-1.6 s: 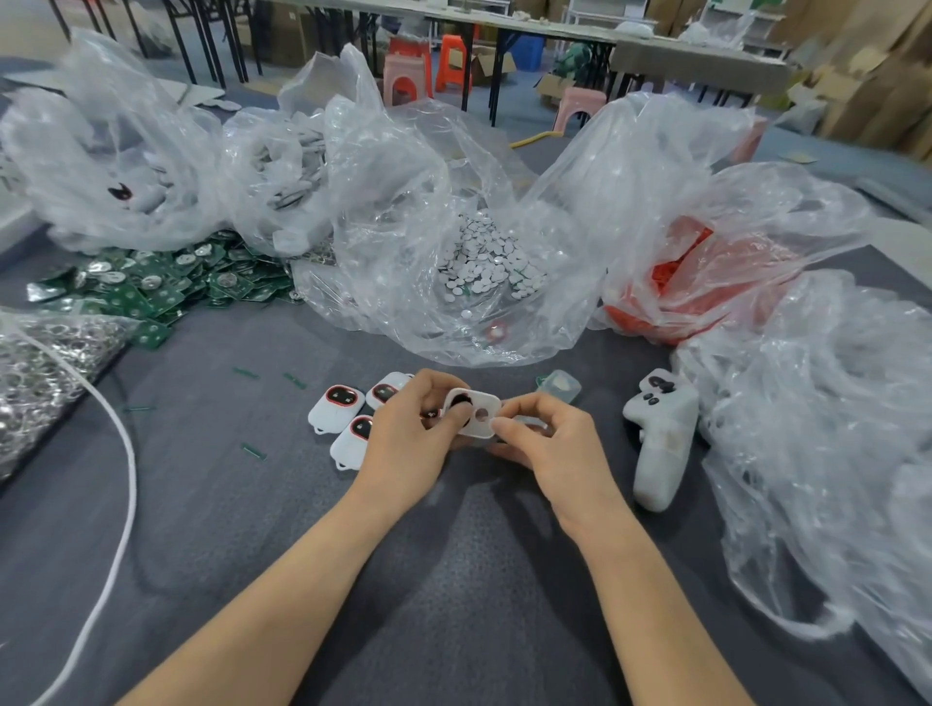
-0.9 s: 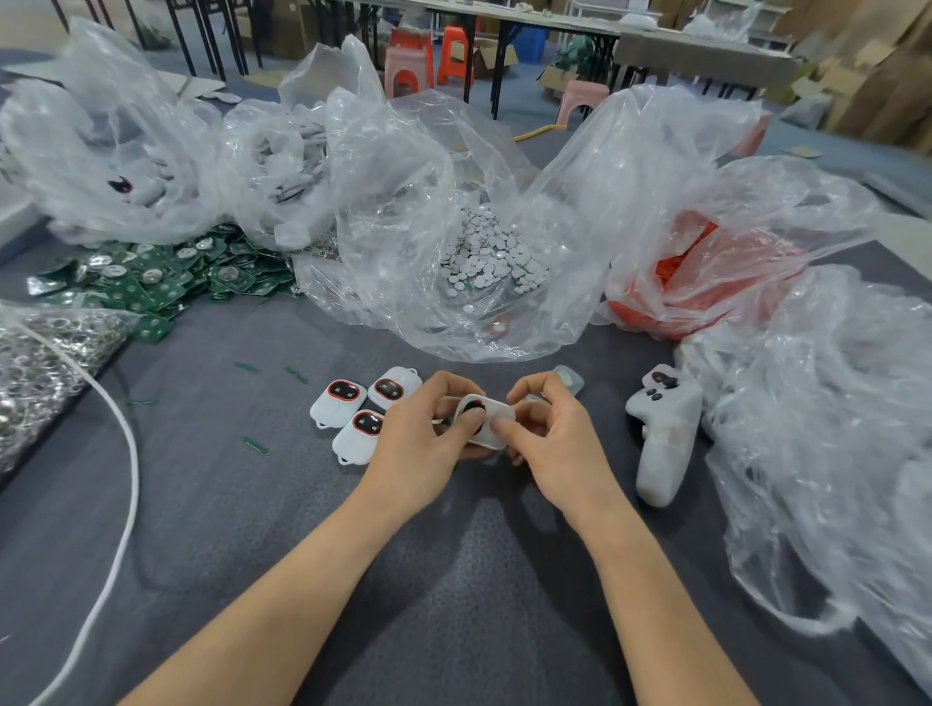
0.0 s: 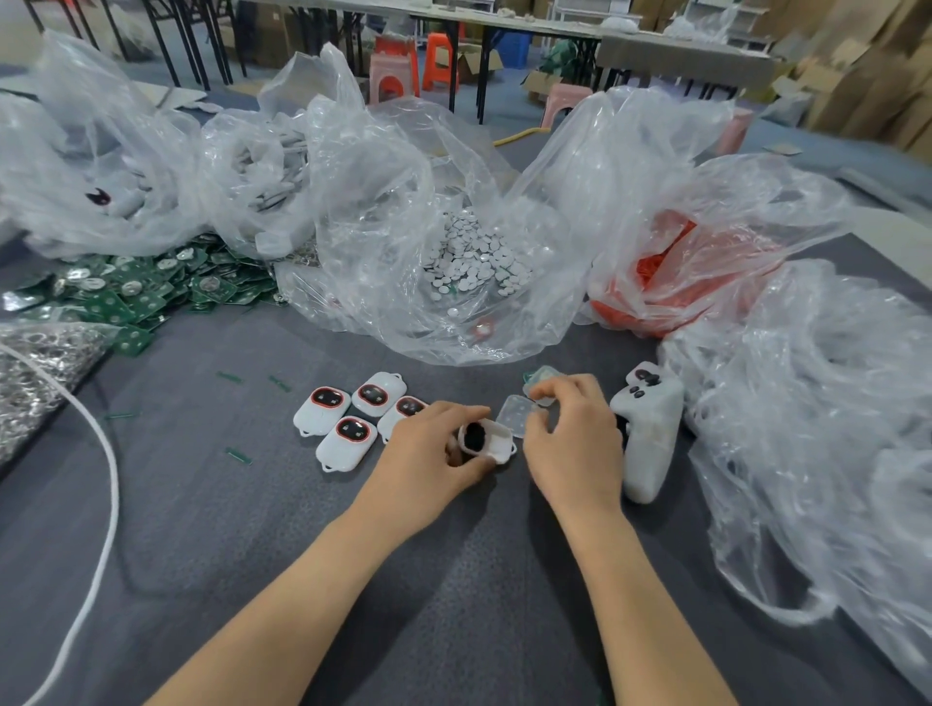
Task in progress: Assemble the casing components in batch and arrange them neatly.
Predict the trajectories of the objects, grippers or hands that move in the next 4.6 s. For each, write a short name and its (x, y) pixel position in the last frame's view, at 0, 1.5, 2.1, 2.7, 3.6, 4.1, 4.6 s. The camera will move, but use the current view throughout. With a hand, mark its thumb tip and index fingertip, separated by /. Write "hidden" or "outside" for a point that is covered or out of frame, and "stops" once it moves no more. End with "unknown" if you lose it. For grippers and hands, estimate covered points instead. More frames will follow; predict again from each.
white casing shell with black and red face: (488, 440) (485, 445) (485, 445) (485, 445) (486, 447) (486, 443) (460, 444)
clear plastic insert: (542, 383) (469, 393) (489, 432) (485, 443) (486, 443) (484, 439) (460, 441)
left hand: (496, 455)/(493, 405) (443, 391)/(448, 399) (466, 452)/(469, 356) (471, 452)/(474, 412) (470, 460)/(472, 447) (480, 454)/(477, 410) (226, 317)/(247, 293)
right hand: (539, 406)/(527, 391) (494, 398)/(493, 397) (514, 424)/(510, 429) (508, 436)/(504, 436) (493, 446)/(498, 443) (475, 444)/(483, 438) (468, 423)/(466, 434)

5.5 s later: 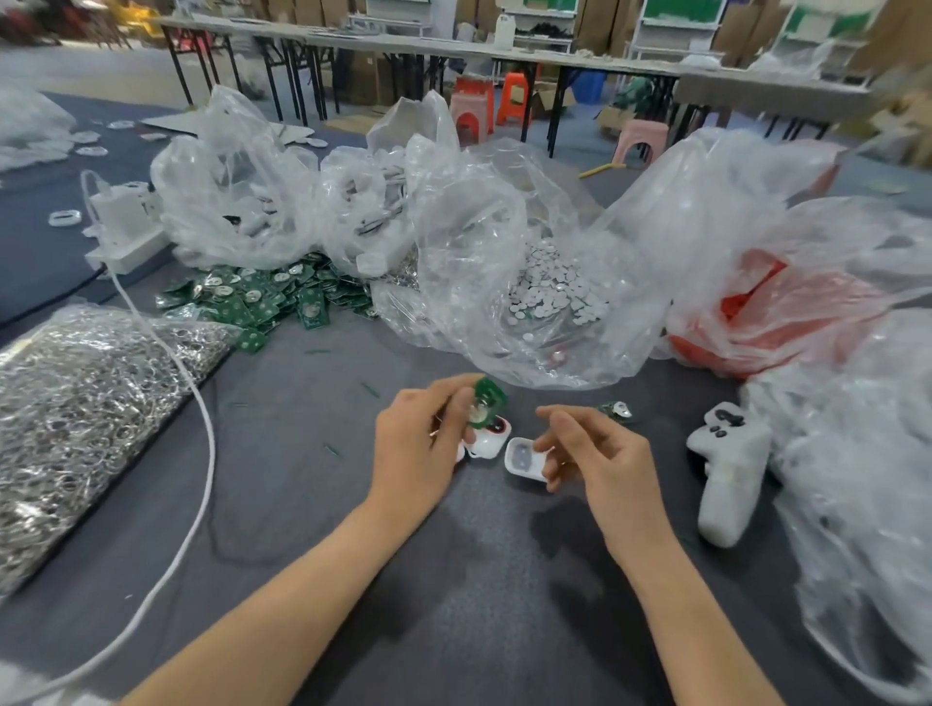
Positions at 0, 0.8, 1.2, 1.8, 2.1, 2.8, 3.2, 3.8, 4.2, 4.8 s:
clear plastic insert: (527, 457) (536, 468) (536, 470) (525, 471) (521, 475) hidden hidden hidden hidden hidden
green circuit board with coin cell: (485, 402) (555, 419) (555, 443) (550, 459) (537, 460) (532, 469) stops
left hand: (465, 386)/(484, 379) (521, 480)/(531, 445) (509, 447)/(506, 455) (550, 507)/(522, 444) (530, 501)/(512, 452) (532, 498)/(506, 459) (534, 502)/(505, 460) (536, 503)/(503, 462) (539, 504)/(511, 455) (539, 500)/(510, 470)
right hand: (550, 414)/(537, 416) (568, 421)/(563, 416) (567, 432)/(562, 430) (560, 436)/(559, 447) (546, 447)/(548, 452) (543, 453)/(542, 458) (543, 457)/(544, 460) (544, 462)/(541, 461) (541, 463)/(543, 464) (531, 457)/(537, 441)

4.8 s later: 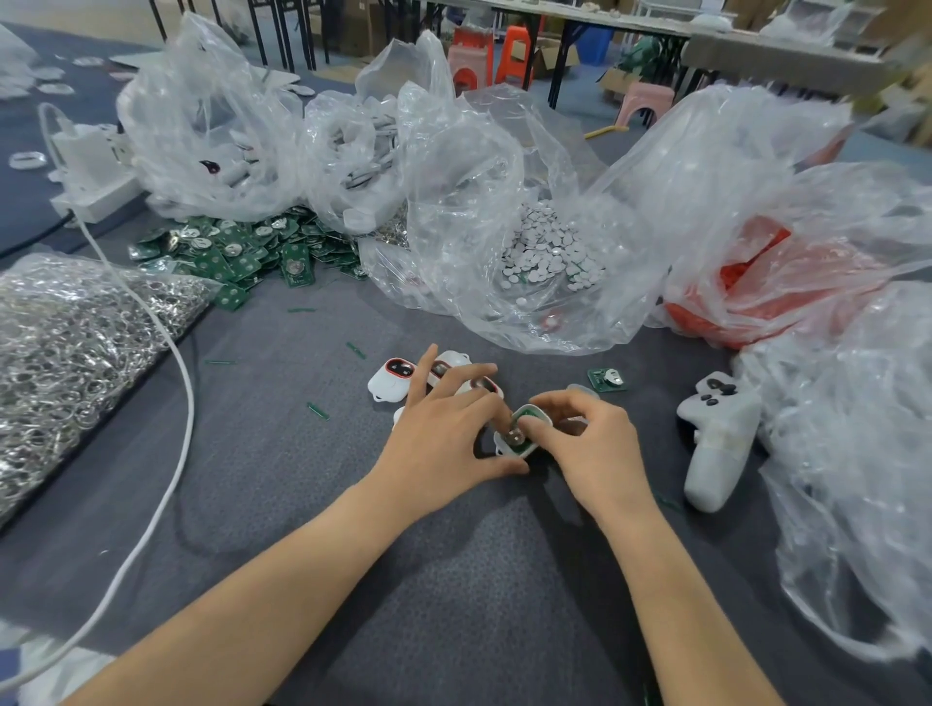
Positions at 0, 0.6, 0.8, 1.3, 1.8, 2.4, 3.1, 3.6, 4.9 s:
white casing shell with black and red face: (521, 434) (528, 400) (520, 402) (515, 414) (514, 415) (521, 417) (511, 430) (504, 422) (496, 434)
green circuit board with coin cell: (521, 432) (528, 400) (520, 402) (516, 412) (514, 414) (521, 414) (511, 428) (505, 420) (496, 431)
left hand: (527, 462)/(499, 432) (512, 414)/(519, 395) (505, 414)/(512, 401) (512, 418)/(508, 419) (510, 421)/(516, 414) (509, 421)/(519, 384) (334, 194)/(352, 180) (367, 202)/(370, 196) (451, 411)/(475, 400)
right hand: (520, 421)/(527, 404) (533, 396)/(545, 379) (527, 398)/(532, 385) (518, 407)/(522, 396) (517, 411)/(522, 399) (529, 407)/(535, 395) (517, 420)/(511, 409) (500, 426)/(501, 407) (518, 419)/(514, 426)

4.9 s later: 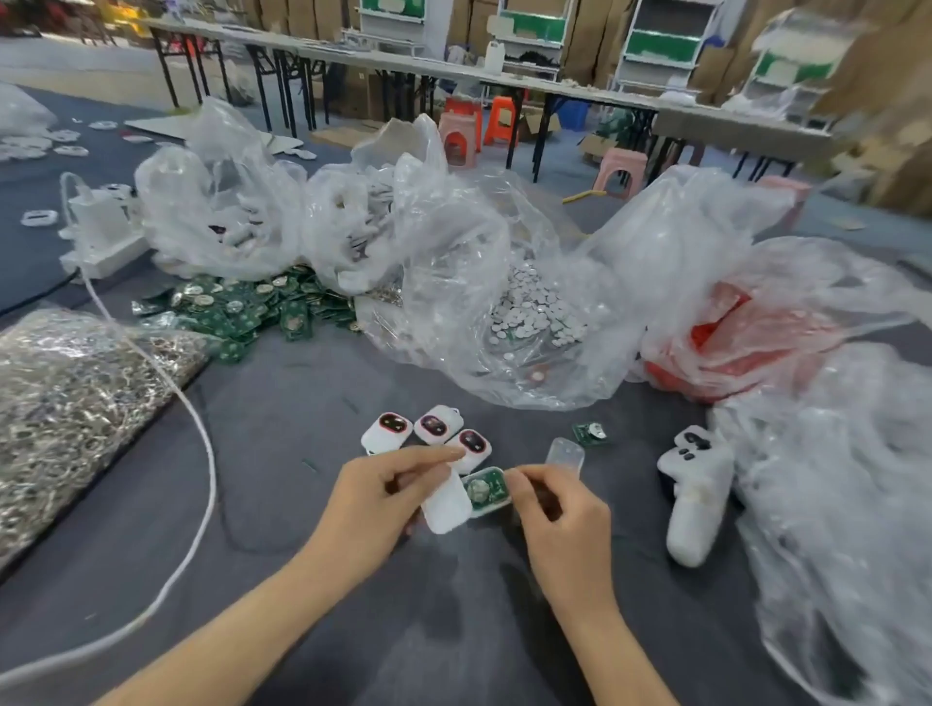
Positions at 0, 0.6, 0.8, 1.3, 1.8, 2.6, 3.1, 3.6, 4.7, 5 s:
white casing shell with black and red face: (486, 492) (483, 489) (481, 488) (481, 488) (481, 488) (481, 488) (481, 488) (477, 496) (469, 501) (474, 503)
white back cover: (444, 499) (496, 505) (495, 505) (508, 514) (509, 510) (485, 533) (571, 528) (546, 498) (488, 498) (491, 500)
thin white strip: hidden hidden hidden hidden (575, 512) (516, 535) stops
left hand: (443, 468)/(466, 458) (467, 492)/(475, 496) (460, 500)/(474, 500) (482, 509)/(500, 485) (483, 518)/(499, 479) (481, 493)/(488, 456) (497, 523)/(543, 526) (498, 522)/(487, 445) (483, 516)/(484, 431) (481, 508)/(481, 477)
right hand: (507, 475)/(504, 483) (514, 515)/(509, 515) (506, 530)/(507, 510) (497, 539)/(504, 517) (622, 507)/(617, 505) (522, 523)/(538, 467) (568, 538)/(567, 523) (558, 502)/(555, 462) (483, 514)/(476, 477) (489, 519)/(491, 489)

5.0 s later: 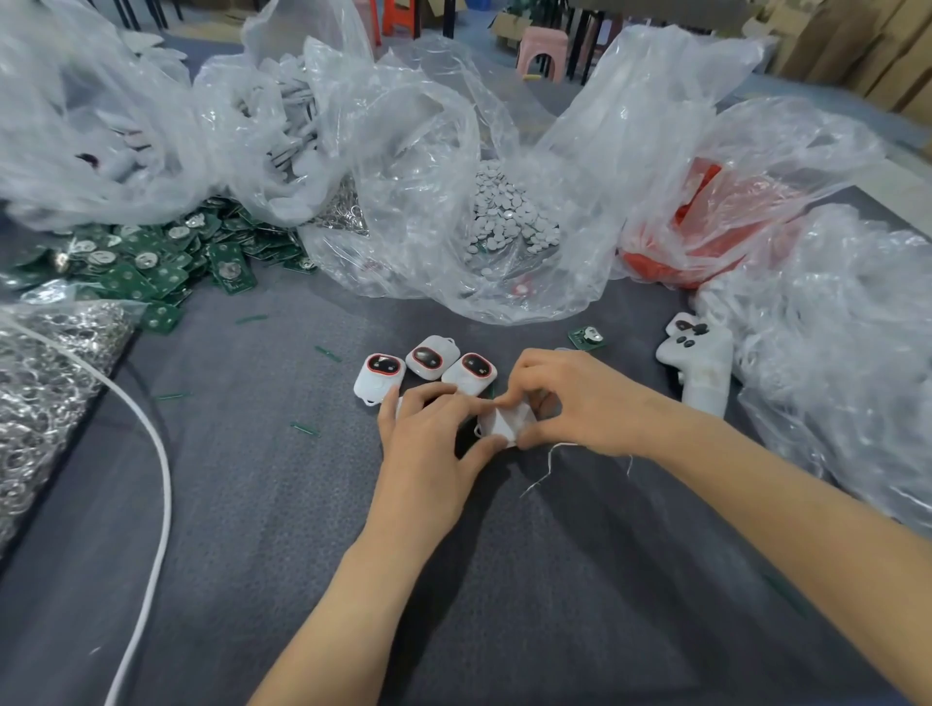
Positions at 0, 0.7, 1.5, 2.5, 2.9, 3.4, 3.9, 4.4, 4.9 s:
white casing shell with black and red face: (498, 431) (503, 432) (526, 356) (520, 358) (517, 349) (532, 356) (544, 368) (537, 374) (536, 369)
white back cover: (508, 424) (509, 425) (524, 350) (519, 353) hidden hidden hidden hidden hidden
left hand: (499, 434)/(493, 403) (500, 437)/(494, 397) (512, 353)/(519, 349) (505, 364)/(516, 341) (493, 370)/(514, 353) (518, 369)/(527, 339) (535, 383)/(541, 360) (530, 391)/(529, 379) (531, 382)/(529, 374)
right hand: (510, 443)/(506, 413) (510, 454)/(505, 413) (525, 360)/(524, 340) (531, 358)/(527, 345) (541, 344)/(528, 326) (535, 356)/(533, 338) (529, 363)/(533, 351) (540, 361)/(524, 345) (536, 358)/(531, 338)

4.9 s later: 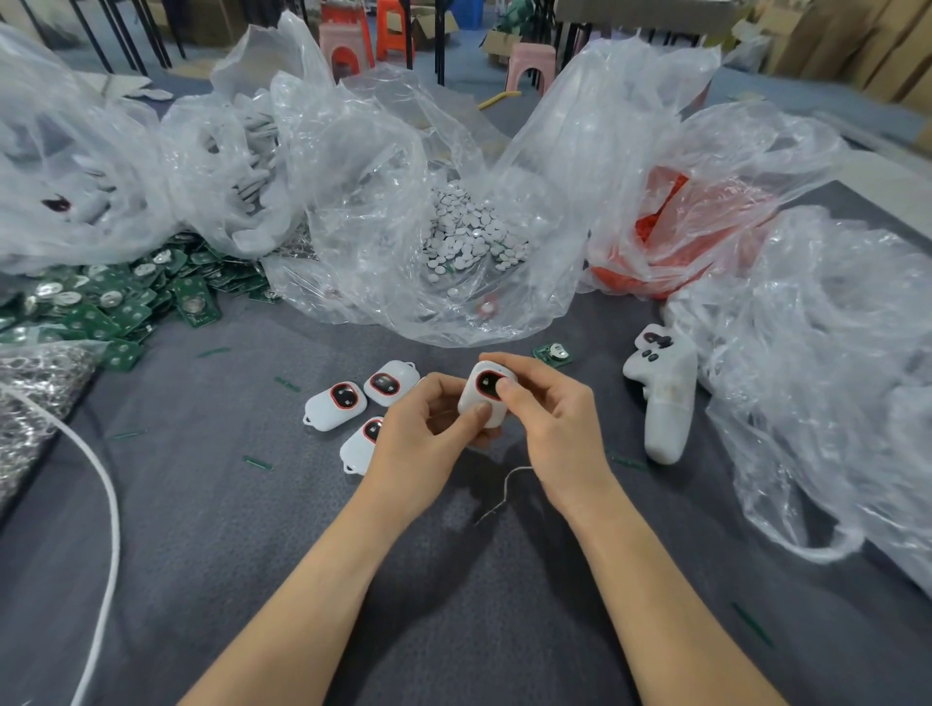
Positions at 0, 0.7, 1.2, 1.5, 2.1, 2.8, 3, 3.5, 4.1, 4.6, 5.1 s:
white casing shell with black and red face: (486, 393) (470, 403) (388, 400) (356, 401) stops
left hand: (486, 406)/(484, 398) (468, 412)/(467, 408) (375, 403)/(396, 394) (352, 375)/(352, 355) (501, 401)/(523, 350) (500, 384)/(527, 359) (495, 387)/(523, 366) (499, 392)/(524, 386) (502, 404)/(526, 404) (495, 414)/(519, 419) (493, 418)/(520, 422)
right hand: (490, 381)/(482, 361) (467, 393)/(458, 376) (468, 391)/(459, 396) (478, 389)/(468, 395) (683, 226)/(652, 225) (668, 226)/(647, 221) (682, 231)/(665, 211) (677, 218)/(675, 210) (722, 205)/(727, 191) (791, 328)/(795, 326) (772, 334)/(797, 286)

